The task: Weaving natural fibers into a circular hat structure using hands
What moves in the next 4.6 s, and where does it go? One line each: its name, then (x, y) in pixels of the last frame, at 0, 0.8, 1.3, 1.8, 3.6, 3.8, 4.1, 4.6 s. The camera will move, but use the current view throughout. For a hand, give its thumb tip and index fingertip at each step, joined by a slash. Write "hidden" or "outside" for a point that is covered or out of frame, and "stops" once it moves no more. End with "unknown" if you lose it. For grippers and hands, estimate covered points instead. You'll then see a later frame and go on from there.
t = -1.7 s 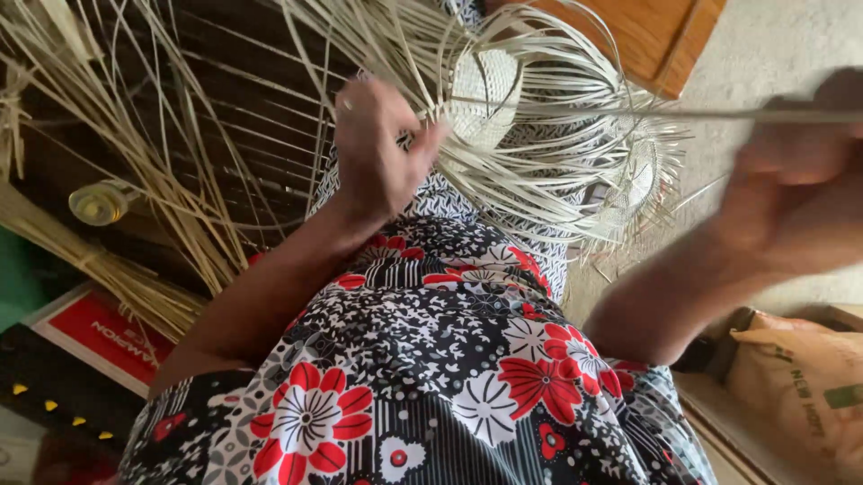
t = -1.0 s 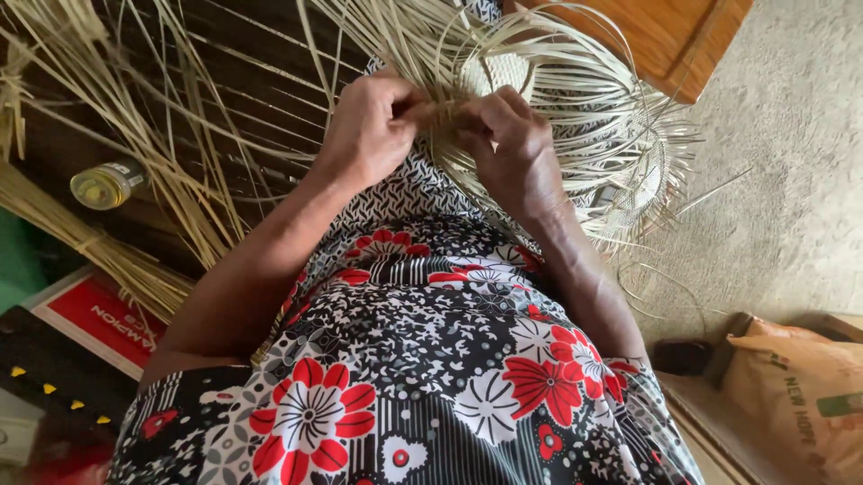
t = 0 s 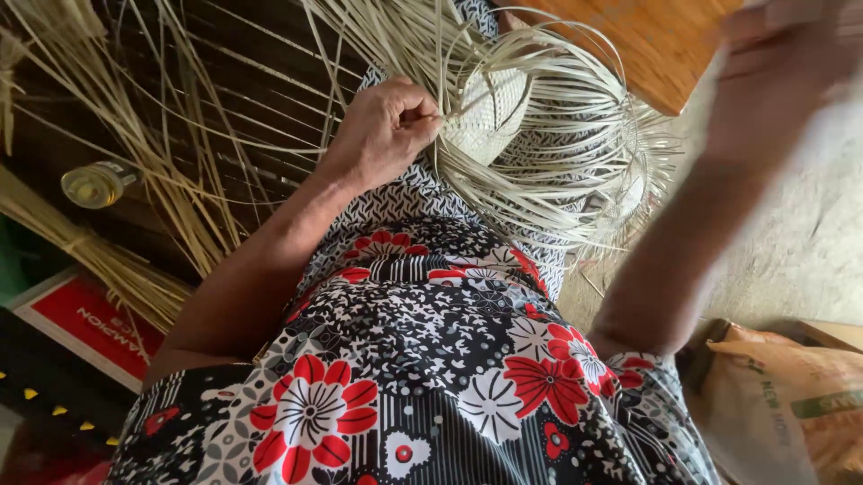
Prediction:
partly woven straw hat with long loose fibers: (485, 108) (482, 82) (483, 81) (487, 81) (486, 98) (486, 83) (481, 99) (491, 95)
left hand: (432, 127)/(425, 135) (427, 130)/(441, 127) (442, 134)/(444, 137) (429, 124)/(423, 130) (447, 126)/(440, 133) (445, 129)/(453, 131) (442, 123)/(439, 132) (444, 119)/(439, 104)

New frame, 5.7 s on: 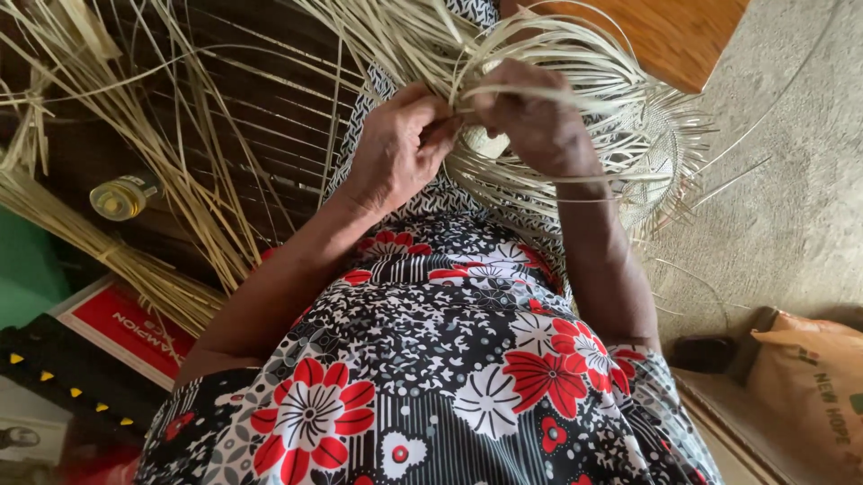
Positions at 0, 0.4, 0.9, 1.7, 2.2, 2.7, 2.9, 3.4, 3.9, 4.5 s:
partly woven straw hat with long loose fibers: (485, 115) (506, 104) (504, 116) (501, 107) (501, 88) (507, 80) (505, 77) (497, 85) (489, 78) (482, 98)
left hand: (454, 123)/(451, 128) (452, 128)/(447, 133) (454, 131)/(425, 146) (437, 106)/(425, 112) (463, 92)/(438, 106) (444, 125)/(448, 125) (440, 130)/(448, 134) (440, 131)/(442, 133) (445, 129)/(445, 138) (443, 122)/(428, 137)
right hand: (476, 99)/(486, 106) (440, 177)/(442, 181) (440, 205)/(427, 211) (376, 256)/(371, 249) (475, 133)/(475, 116) (454, 104)/(460, 118) (447, 109)/(461, 121) (455, 119)/(461, 134) (446, 97)/(454, 110) (459, 154)/(453, 152)

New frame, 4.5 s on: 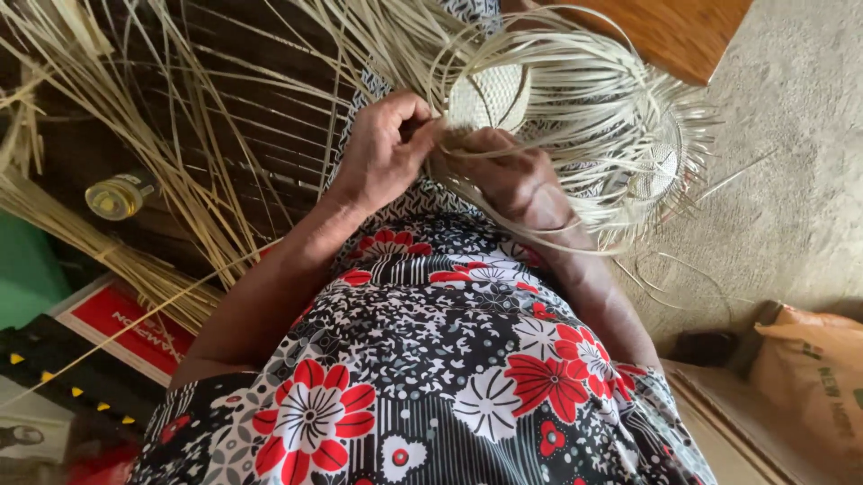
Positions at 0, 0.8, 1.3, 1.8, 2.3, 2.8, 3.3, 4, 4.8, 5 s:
partly woven straw hat with long loose fibers: (488, 100) (501, 82) (495, 109) (502, 117) (506, 82) (502, 81) (494, 96) (476, 122) (485, 126) (486, 130)
left hand: (448, 124)/(432, 138) (457, 119)/(455, 108) (452, 113)/(430, 121) (461, 97)/(460, 85) (440, 127)/(449, 125) (436, 137)/(453, 141) (451, 122)/(445, 134) (459, 130)/(464, 128) stops
right hand: (463, 156)/(458, 154) (460, 113)/(460, 125) (789, 167)/(829, 151) (512, 118)/(501, 109) (465, 109)/(446, 98) (454, 112)/(464, 126) (467, 136)/(472, 146) (485, 67)/(473, 83) (506, 82)/(490, 91) (505, 85)/(494, 100)

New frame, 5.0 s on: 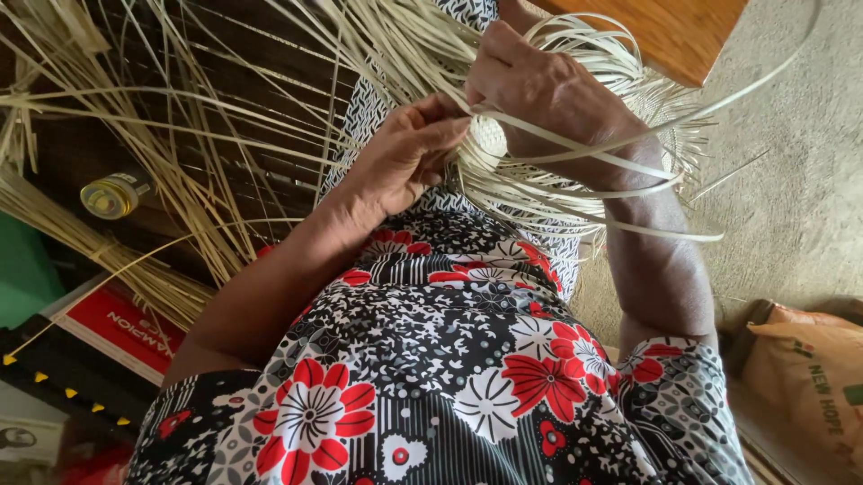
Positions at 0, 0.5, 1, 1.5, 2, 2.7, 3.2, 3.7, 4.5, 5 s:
partly woven straw hat with long loose fibers: (481, 128) (479, 126) (489, 129) (493, 131) (513, 123) (514, 131) (507, 92) (485, 119) (489, 87) (541, 105)
left hand: (457, 126)/(457, 121) (462, 124)/(461, 119) (465, 133)/(457, 128) (462, 144)/(455, 144) (460, 141)/(450, 151) (445, 126)/(433, 150) (438, 145)/(444, 142) (430, 136)/(422, 153) (461, 124)/(451, 139) (497, 140)/(482, 153)
right hand: (499, 83)/(488, 97) (476, 71)/(480, 84) (461, 123)/(464, 125) (481, 98)/(488, 100) (415, 192)/(416, 211) (303, 224)/(267, 209) (439, 118)/(433, 108) (449, 185)/(445, 187) (610, 228)/(596, 221) unknown

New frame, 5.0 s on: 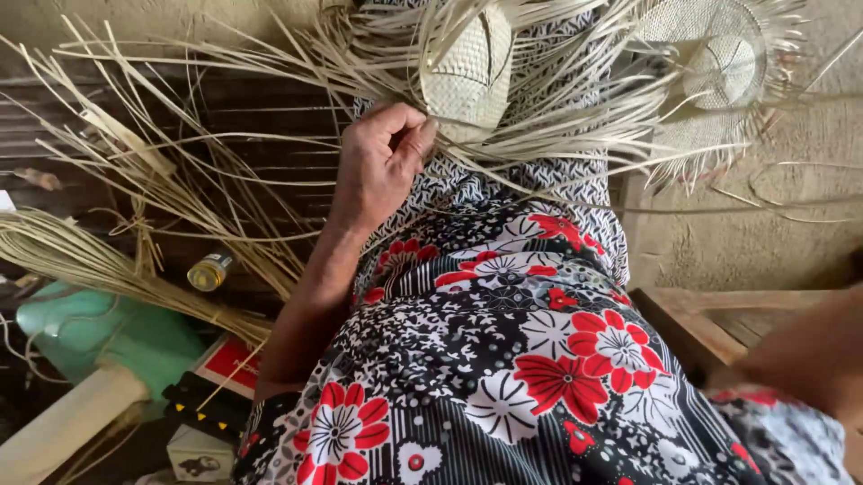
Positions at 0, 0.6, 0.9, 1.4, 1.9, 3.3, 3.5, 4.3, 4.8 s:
left hand: (435, 127)/(426, 145) (428, 102)/(422, 125) (422, 120)/(419, 125) (413, 121)/(415, 126) (423, 117)/(422, 129) (436, 94)/(415, 115) (436, 101)/(422, 123) (413, 125)/(418, 121) (424, 112)/(415, 132)

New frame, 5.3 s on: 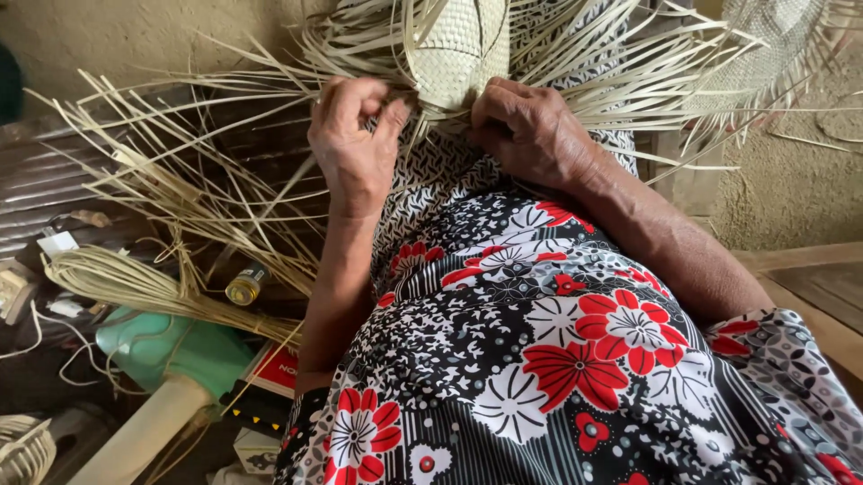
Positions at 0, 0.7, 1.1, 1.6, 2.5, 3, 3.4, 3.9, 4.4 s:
partly woven straw hat with long loose fibers: (456, 54) (460, 52) (462, 54) (461, 51) (465, 48) (467, 49) (473, 34) stops
left hand: (406, 95)/(389, 99) (425, 119)/(423, 125) (424, 126)/(425, 126) (429, 108)/(420, 124) (423, 101)/(416, 114) (440, 125)/(429, 125) (456, 109)/(450, 138) (468, 93)/(450, 100) (491, 125)/(476, 151)
right hand: (481, 132)/(486, 130) (480, 133)/(491, 131) (472, 141)/(494, 132) (479, 139)/(493, 130) (480, 135)/(496, 126) (482, 135)/(499, 125) (468, 117)/(498, 37) (492, 93)/(504, 28) (491, 76)/(501, 31)

